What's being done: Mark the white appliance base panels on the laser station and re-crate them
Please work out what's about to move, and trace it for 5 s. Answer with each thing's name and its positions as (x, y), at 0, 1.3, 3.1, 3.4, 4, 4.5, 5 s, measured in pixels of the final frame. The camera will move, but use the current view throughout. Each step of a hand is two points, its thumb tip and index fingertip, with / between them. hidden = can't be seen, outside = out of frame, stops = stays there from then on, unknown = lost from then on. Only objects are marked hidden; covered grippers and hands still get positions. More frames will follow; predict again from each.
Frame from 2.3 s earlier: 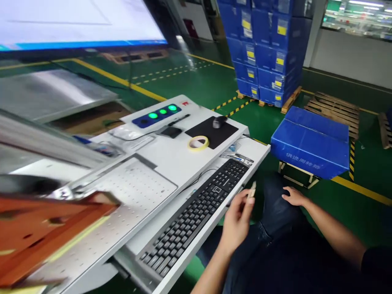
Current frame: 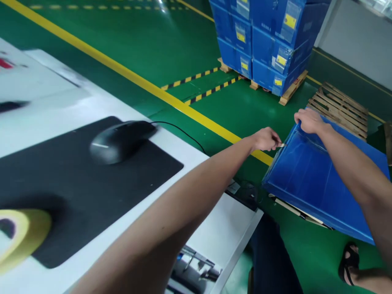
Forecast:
blue corrugated plastic crate: (325, 180) (351, 192) (361, 202) stops
small utility knife: (280, 145) (282, 165) (390, 201) (391, 201) outside (385, 249) (344, 234)
left hand: (281, 147)/(282, 147) (289, 175)/(280, 171) (335, 226)/(327, 203) (336, 226)/(328, 204) (335, 226)/(326, 203) (391, 269)/(376, 244) (353, 248)/(337, 226)
right hand: (302, 123)/(297, 125) outside/(380, 238) (391, 204)/(386, 197) outside/(388, 199) outside outside/(391, 239) outside

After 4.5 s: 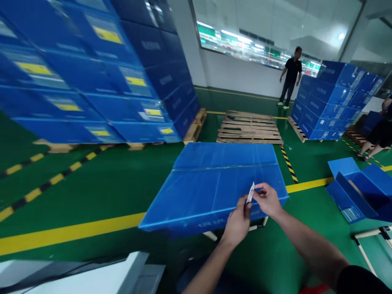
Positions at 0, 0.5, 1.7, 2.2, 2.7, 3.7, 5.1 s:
small utility knife: (250, 194) (227, 207) hidden hidden (222, 197) (223, 195) (273, 163)
left hand: (249, 202)/(250, 196) (229, 211)/(226, 207) unknown
right hand: (255, 189)/(257, 185) (277, 175)/(283, 174) (279, 174)/(281, 175) stops

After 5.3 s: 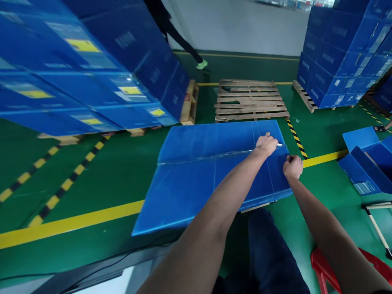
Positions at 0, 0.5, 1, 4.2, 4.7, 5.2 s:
blue corrugated plastic crate: (217, 167) (217, 167) (217, 167) (206, 199) (216, 182) (242, 178)
small utility knife: (279, 145) (248, 150) (178, 159) hidden hidden hidden
left hand: (274, 146)/(274, 148) (241, 149)/(244, 154) (166, 160)/(171, 163) unknown
right hand: (289, 157)/(290, 158) (290, 157)/(290, 157) (289, 156)/(290, 156) (299, 253)/(299, 239) (283, 248)/(285, 234) (273, 235)/(285, 216)

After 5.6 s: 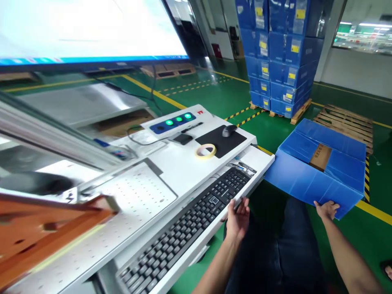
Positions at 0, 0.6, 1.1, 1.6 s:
white sliding keyboard tray: (193, 220) (219, 202) stops
left hand: (234, 201)/(240, 199) (254, 211)/(259, 210) (309, 163)/(309, 160) (306, 154)/(302, 153)
right hand: (316, 201)/(331, 203) (332, 201)/(334, 206) (326, 150)/(327, 144) (336, 131)/(336, 128)

